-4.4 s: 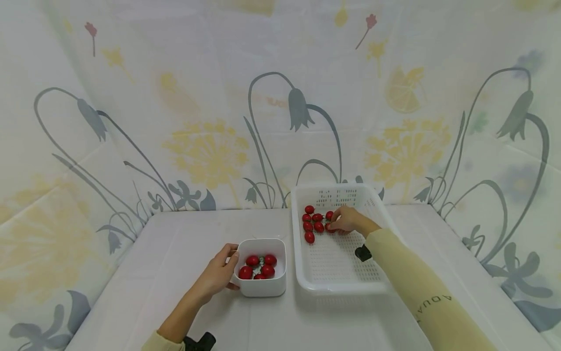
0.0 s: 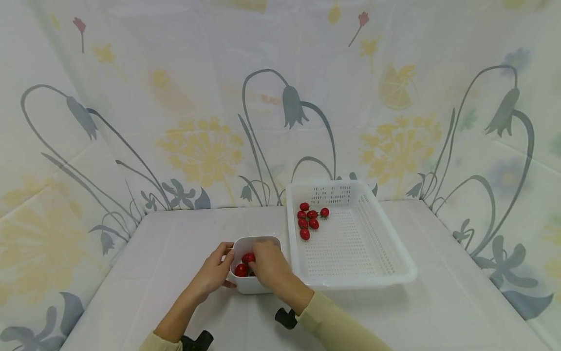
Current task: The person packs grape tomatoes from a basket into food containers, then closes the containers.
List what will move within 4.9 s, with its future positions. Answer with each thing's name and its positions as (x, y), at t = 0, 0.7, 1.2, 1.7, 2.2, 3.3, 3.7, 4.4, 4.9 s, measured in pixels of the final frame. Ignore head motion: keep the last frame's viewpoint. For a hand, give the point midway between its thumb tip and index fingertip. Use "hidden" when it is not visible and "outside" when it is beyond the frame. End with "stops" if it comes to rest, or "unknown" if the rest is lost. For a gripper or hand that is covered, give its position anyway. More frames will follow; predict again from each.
right hand: (253, 260) (253, 255) (289, 227) (317, 208) (320, 211) (308, 234) stops

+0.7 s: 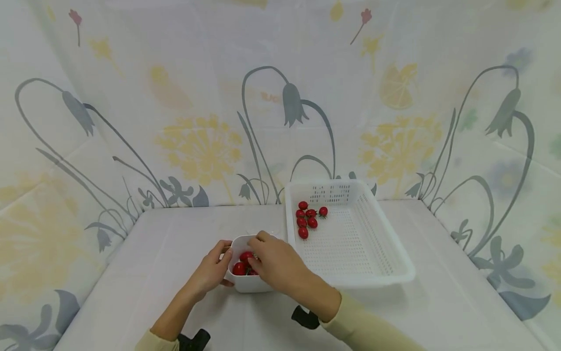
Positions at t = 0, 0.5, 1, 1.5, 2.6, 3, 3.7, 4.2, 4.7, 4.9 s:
right hand: (252, 254) (288, 226) (316, 208) (319, 210) (307, 233) (304, 233) (304, 233) (304, 235) (299, 229) (295, 228)

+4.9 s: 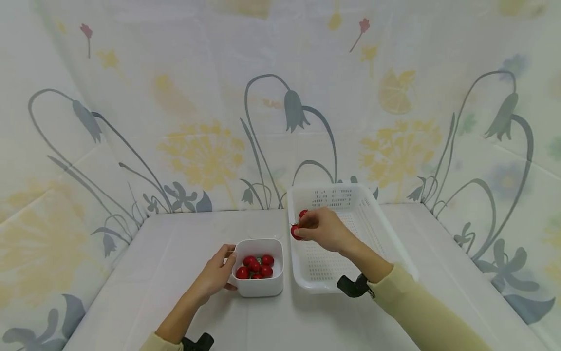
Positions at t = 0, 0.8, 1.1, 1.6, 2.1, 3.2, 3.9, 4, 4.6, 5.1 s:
red grape tomato: (297, 232) (260, 254) (255, 257) hidden hidden (261, 269) stops
right hand: (297, 232) (260, 254) (255, 257) (255, 262) (257, 260) (306, 212) (317, 217) (318, 219) stops

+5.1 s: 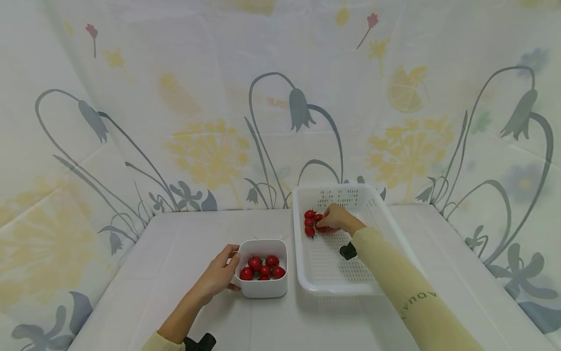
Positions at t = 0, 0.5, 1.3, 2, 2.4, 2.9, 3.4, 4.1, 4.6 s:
red grape tomato: (322, 227) (325, 219) (324, 215) (309, 225) (292, 238) (263, 253) (254, 266) (255, 266) hidden
right hand: (322, 223) (325, 217) (326, 213) (312, 225) (294, 239) (264, 252) (253, 266) stops

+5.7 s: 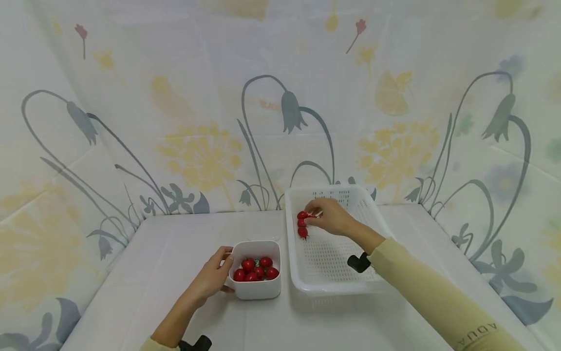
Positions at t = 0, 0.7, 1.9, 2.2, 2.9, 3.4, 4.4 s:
red grape tomato: (302, 232) (302, 232) (302, 231) (301, 232) (301, 237) (298, 235) (259, 254)
right hand: (307, 218) (307, 231) (303, 228) (303, 230) (303, 234) (300, 232) (260, 252)

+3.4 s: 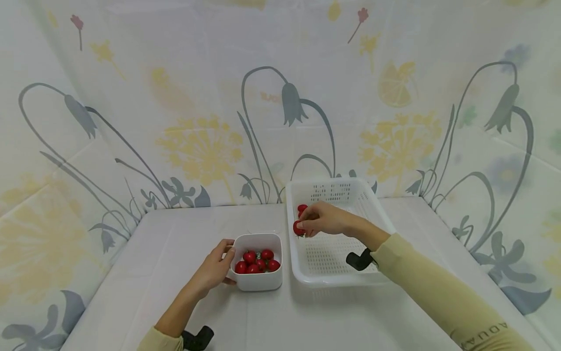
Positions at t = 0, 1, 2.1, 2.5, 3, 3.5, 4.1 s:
red grape tomato: (299, 228) (260, 247) (254, 248) (254, 248) (256, 250) stops
right hand: (301, 226) (262, 245) (256, 248) (257, 249) (258, 248) (263, 240) (303, 214)

